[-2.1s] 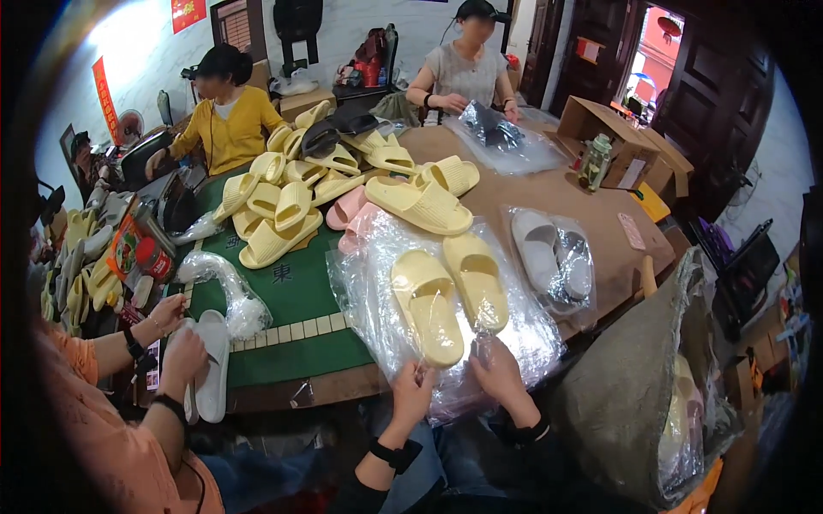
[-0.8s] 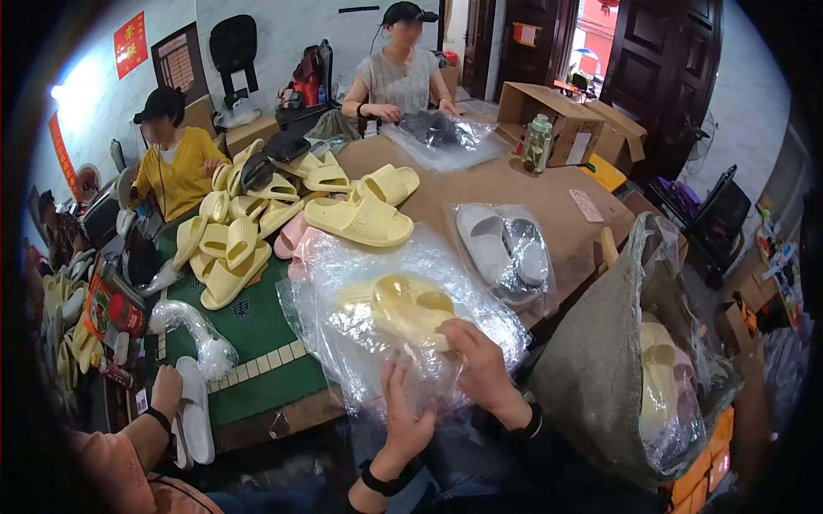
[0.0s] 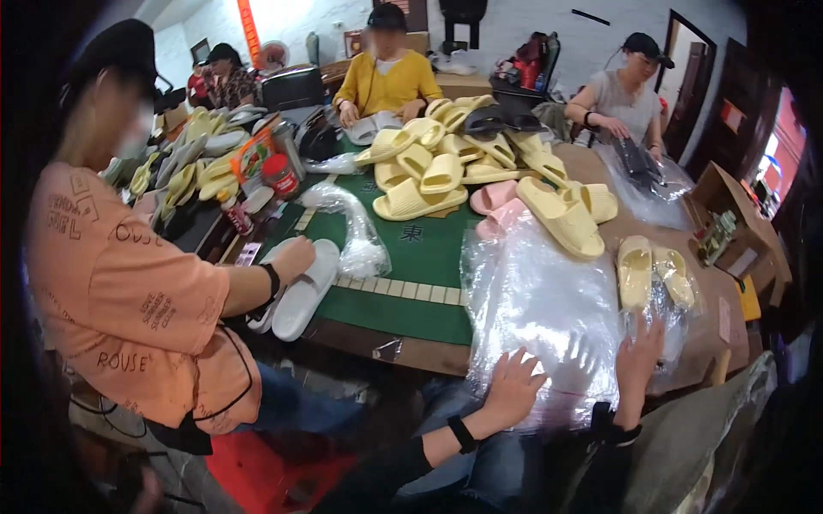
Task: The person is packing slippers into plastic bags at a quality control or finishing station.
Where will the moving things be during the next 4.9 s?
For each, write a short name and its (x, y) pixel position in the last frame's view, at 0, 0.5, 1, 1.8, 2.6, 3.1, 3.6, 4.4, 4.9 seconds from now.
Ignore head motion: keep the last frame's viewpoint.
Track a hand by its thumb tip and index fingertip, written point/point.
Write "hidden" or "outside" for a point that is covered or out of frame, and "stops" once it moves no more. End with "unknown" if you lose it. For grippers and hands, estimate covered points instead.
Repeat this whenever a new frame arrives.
pair of yellow slippers: (562, 216) (562, 216) (562, 216) (575, 215) (632, 202) (591, 284) (547, 336) (533, 339) (515, 360)
left hand: (534, 388)/(544, 374) (531, 378)/(540, 354) (518, 376)/(528, 353) (535, 390)/(546, 357) (532, 384)/(539, 352) (512, 387)/(522, 360) (512, 383)/(520, 353) (508, 383)/(517, 354) (480, 381)/(486, 366)
right hand: (631, 341)/(641, 309) (565, 361)/(573, 341) (547, 352)/(551, 326) (585, 246)/(585, 225) (675, 225)/(674, 214) (704, 281)/(688, 262) (578, 305)/(567, 304) (530, 344)/(544, 322) (538, 376)/(537, 346)

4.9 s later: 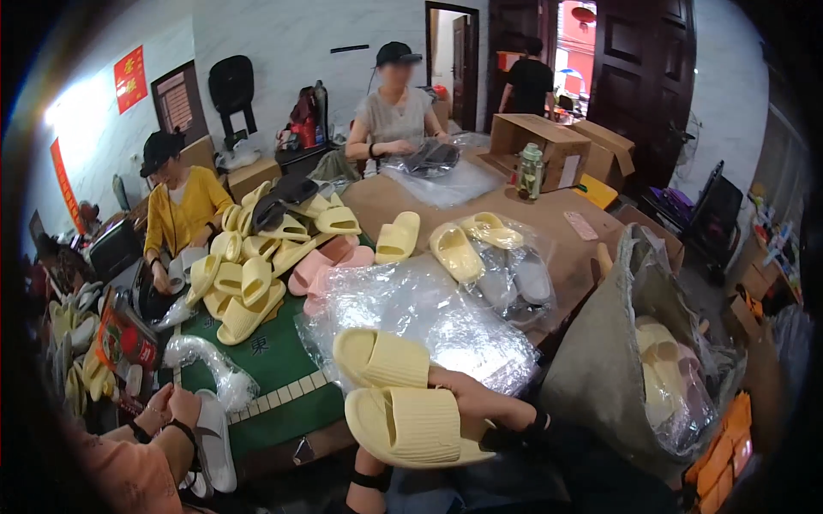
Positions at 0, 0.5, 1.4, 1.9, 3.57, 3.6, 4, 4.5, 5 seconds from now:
pair of yellow slippers: (403, 396) (424, 433) (439, 439) (447, 416) (409, 348) (408, 345) (399, 322) (397, 313) (396, 336)
clear plastic bag: hidden hidden (412, 335) (394, 333) (416, 343) (416, 343) (410, 334) (406, 326) (400, 344)
left hand: (398, 427)/(393, 413) (392, 430)/(388, 417) (405, 401)/(390, 383) (395, 381)/(386, 360) (397, 392)/(376, 370) (397, 391)/(377, 370) (396, 403)/(392, 371) (397, 399)/(400, 372) (428, 403)/(423, 377)
right hand: (418, 401)/(401, 378) (448, 433)/(427, 413) (466, 436)/(451, 420) (473, 413)/(466, 397) (438, 417)/(424, 387) (435, 413)/(423, 383) (429, 384)/(417, 356) (442, 356)/(444, 335) (441, 376)/(424, 336)

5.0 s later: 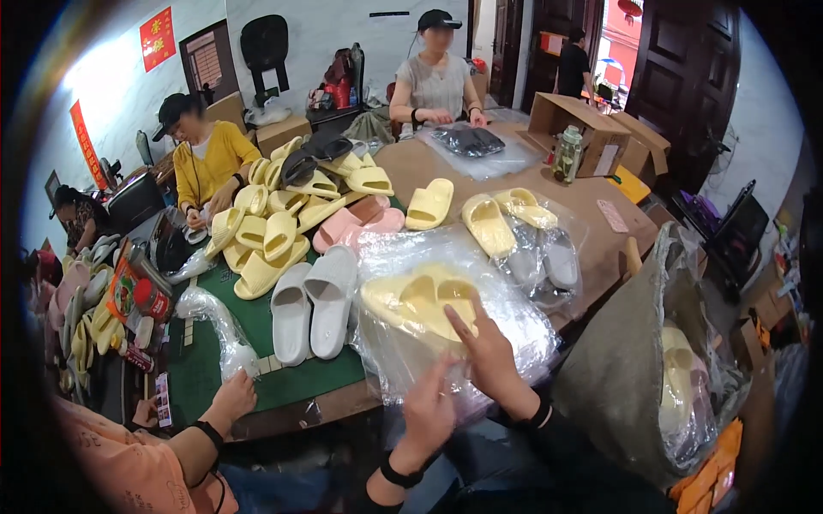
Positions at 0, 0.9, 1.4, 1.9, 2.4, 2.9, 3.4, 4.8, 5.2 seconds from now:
pair of yellow slippers: (422, 306) (502, 211) (504, 198) (493, 204) stops
clear plastic bag: (424, 315) (502, 224) (509, 206) (499, 214) stops
pair of gray slippers: (314, 306) (314, 306) (314, 306) (314, 306) (314, 306) (314, 306) (320, 304) (384, 308) (396, 306)
left hand: (446, 379)/(444, 351) (447, 385)/(444, 361) (448, 386)/(445, 360) (446, 387)/(441, 361) (454, 383)/(450, 357) (372, 353)/(352, 330) (328, 302)/(305, 298) (379, 305)/(369, 316) (393, 304)/(382, 314)
right hand: (461, 352)/(449, 308) (517, 257)/(516, 237) (526, 219)/(526, 201) (464, 279)/(454, 272) (487, 264)/(482, 247) (459, 380)/(436, 346) (496, 431)/(477, 381) (421, 403)/(406, 393) (438, 384)/(435, 379)

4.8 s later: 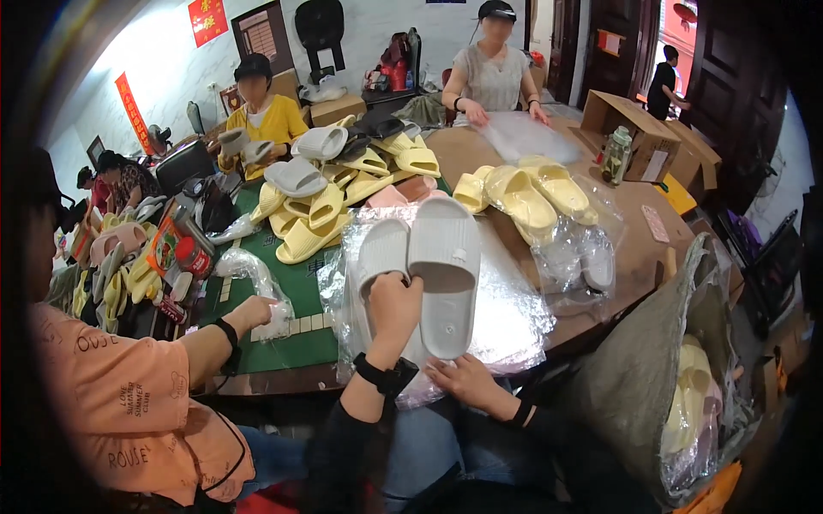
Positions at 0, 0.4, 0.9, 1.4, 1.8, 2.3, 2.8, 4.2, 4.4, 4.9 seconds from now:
pair of gray slippers: (419, 280) (431, 280) (427, 311) (425, 311) (430, 309) (482, 293) (496, 323) (481, 336) (481, 335) (500, 334)
clear plastic bag: (463, 308) (472, 294) (448, 282) stops
left hand: (416, 278)/(405, 287) (429, 278)/(417, 287) (443, 301)/(434, 302) (464, 390)/(456, 368) (449, 388)/(441, 368) (461, 379)/(448, 355) (451, 361)/(448, 331) (461, 377)/(447, 350) (460, 377)/(446, 348) (456, 367)/(450, 339)
right hand: (442, 380)/(428, 368) (461, 364)/(459, 359) (471, 391)/(467, 369) (439, 324)/(436, 299) (426, 311)/(437, 289) (506, 310)/(509, 292) (524, 336)/(530, 306) (507, 352)/(506, 330) (506, 351)/(505, 328) (528, 352)/(531, 327)

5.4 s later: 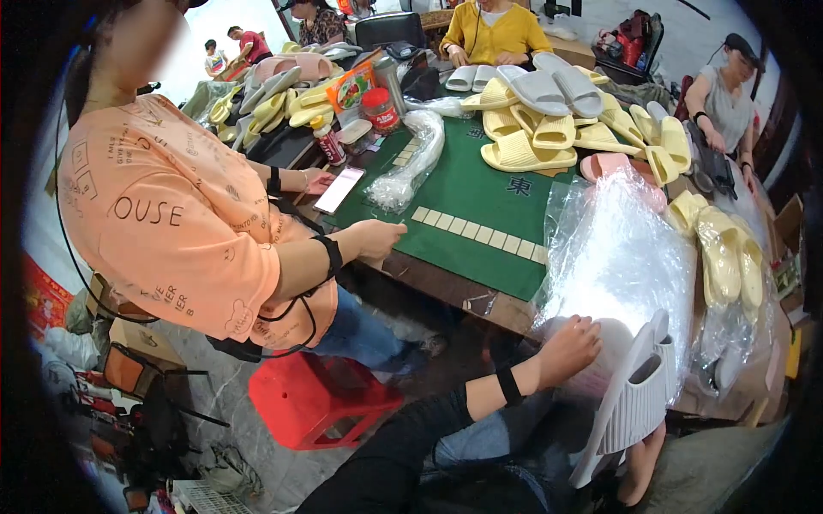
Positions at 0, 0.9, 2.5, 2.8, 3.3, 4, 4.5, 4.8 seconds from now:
pair of gray slippers: (633, 392) (596, 426) (638, 308) (640, 301) (626, 305) (623, 293) (635, 288) (637, 289)
clear plastic bag: (617, 283) (620, 286) (623, 288) (625, 286) (621, 290) (622, 286) (633, 288) (637, 289)
left hand: (587, 353)/(594, 338) (587, 341)/(597, 325) (624, 396)/(643, 385) (588, 356)/(613, 321) (589, 353)/(611, 323) (578, 353)/(593, 322) (562, 340)/(570, 306) (572, 325)/(580, 302)
right hand: (626, 425)/(647, 401) (601, 455)/(615, 419) (633, 345)/(642, 336) (632, 321)/(650, 314) (615, 368)/(643, 337) (603, 374)/(632, 342) (602, 374)/(624, 358) (570, 393)/(625, 359)

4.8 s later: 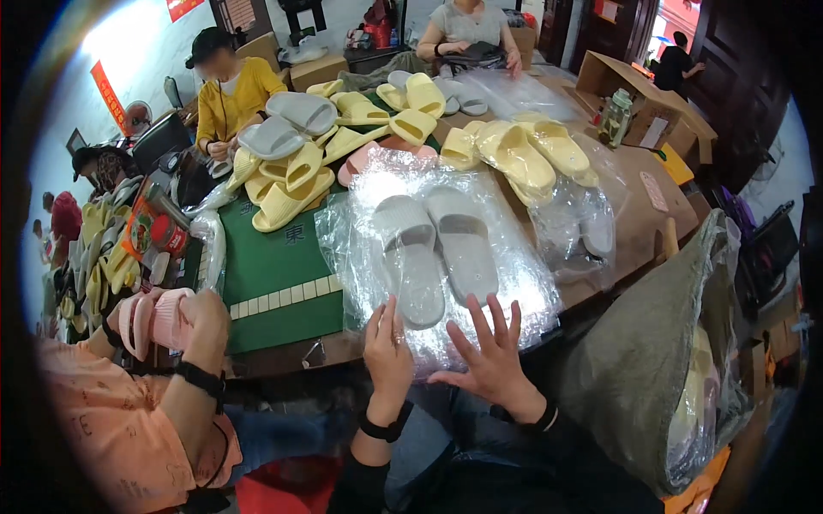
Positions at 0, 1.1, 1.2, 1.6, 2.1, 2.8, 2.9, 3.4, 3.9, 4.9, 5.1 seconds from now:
pair of gray slippers: (436, 253) (526, 95) (524, 103) (539, 119) (534, 132) stops
clear plastic bag: (436, 253) (525, 100) (525, 106) (540, 119) (532, 130) stops
pair of yellow slippers: (292, 198) (292, 198) (292, 198) (292, 198) (292, 198) (292, 198) (292, 198) (292, 198) (294, 199) (274, 184) (273, 122)
left hand: (396, 323)/(390, 300) (452, 334)/(447, 310) (453, 334)/(447, 309) (453, 333)/(447, 307) (452, 334)/(447, 308) (392, 272)/(385, 252) (375, 275)/(367, 254) (331, 239)/(314, 224) (301, 217)/(272, 218) (262, 177)/(275, 174) (239, 149)/(247, 141)
right hand: (436, 378)/(454, 323) (605, 129)/(608, 105) (593, 129)/(589, 109) (568, 163)/(570, 149) (477, 292)/(467, 270) (440, 333)/(442, 296) (435, 337)/(439, 297) (436, 340)/(442, 301) (440, 342)/(446, 304) (437, 335)/(443, 296) (429, 335)/(435, 296)

